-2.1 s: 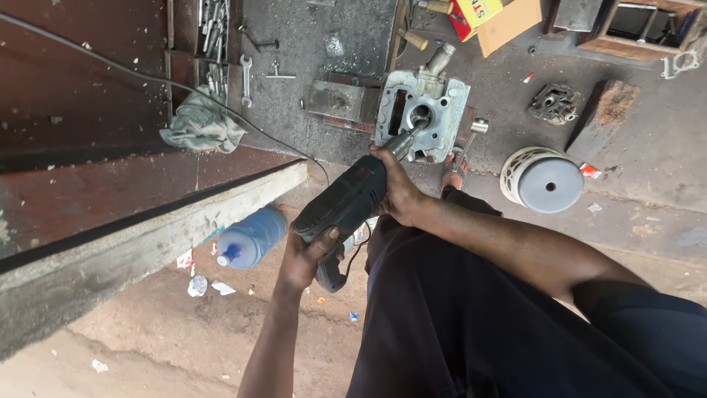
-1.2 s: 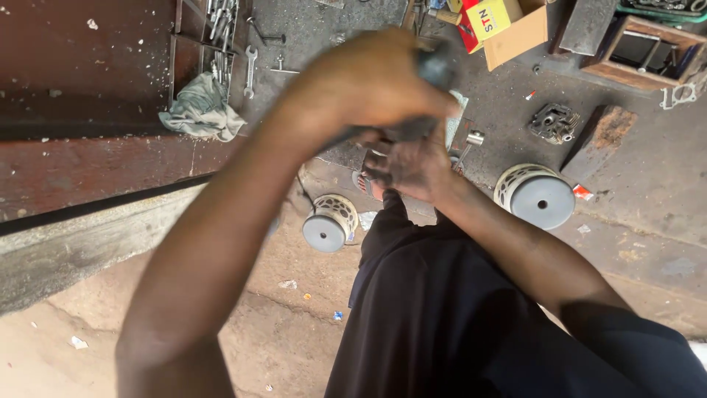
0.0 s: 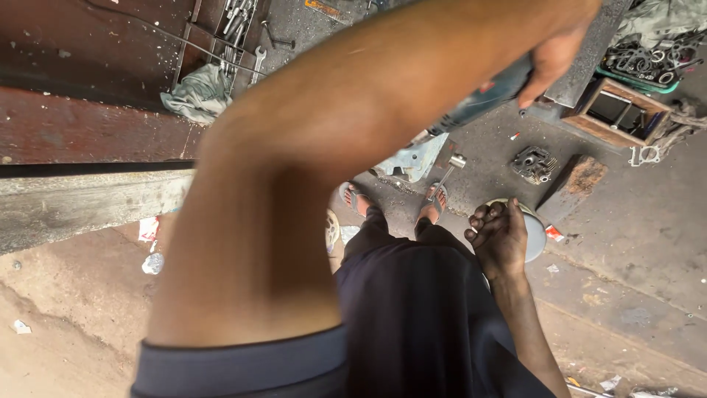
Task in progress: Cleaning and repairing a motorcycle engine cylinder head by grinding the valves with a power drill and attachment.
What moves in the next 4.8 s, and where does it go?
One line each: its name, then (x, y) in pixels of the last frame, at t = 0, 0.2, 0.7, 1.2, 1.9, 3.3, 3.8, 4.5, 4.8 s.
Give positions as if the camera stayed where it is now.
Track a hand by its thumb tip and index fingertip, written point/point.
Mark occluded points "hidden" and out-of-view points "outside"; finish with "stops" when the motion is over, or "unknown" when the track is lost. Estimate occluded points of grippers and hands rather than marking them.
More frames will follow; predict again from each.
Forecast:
dark green corded power drill: (486, 97) (452, 102) (368, 254) (382, 269) (394, 232) (399, 229) (410, 222) (368, 250) (375, 250)
left hand: (526, 37)/(504, 24) (496, 117)/(476, 97) (378, 302)/(347, 258) (404, 300)/(368, 269) (405, 273)/(377, 241) (417, 247)/(407, 232) (419, 261)/(405, 240) (393, 284)/(366, 266) (394, 287)/(361, 261)
right hand: (515, 199)/(495, 217) (504, 187)/(486, 203) (388, 194)/(360, 213) (366, 221)/(367, 221) (406, 193)/(379, 206) (389, 208)/(387, 197) (421, 190)/(409, 197) (352, 198)/(352, 204) (359, 200)/(361, 198)

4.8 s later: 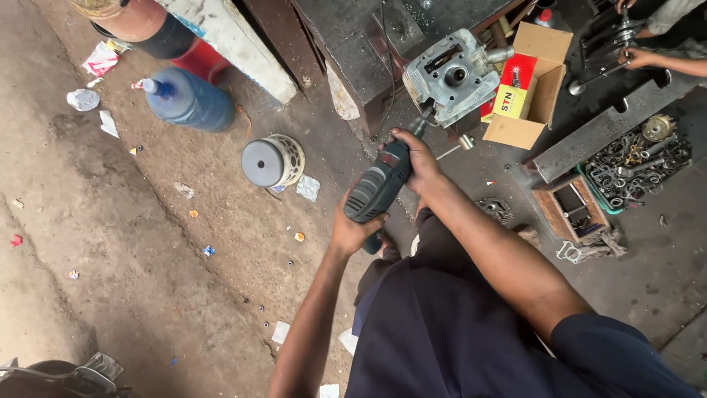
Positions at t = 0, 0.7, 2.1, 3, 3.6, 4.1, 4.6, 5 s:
dark green corded power drill: (381, 180) (405, 191) (402, 198) (394, 196) (391, 196) (392, 197) (401, 201) (394, 201)
left hand: (384, 217)/(367, 178) (398, 228)/(387, 189) (398, 238)/(379, 191) (400, 233)/(372, 190) (398, 235)/(375, 190) (399, 237)/(375, 191) (404, 241)/(383, 194) (404, 236)/(377, 197)
right hand: (396, 130)/(393, 135) (406, 144)/(396, 142) (405, 151)/(396, 147) (399, 149)/(391, 148) (399, 151)/(399, 152) (399, 151)/(399, 153) (410, 150)/(410, 154) (396, 153)/(396, 157)

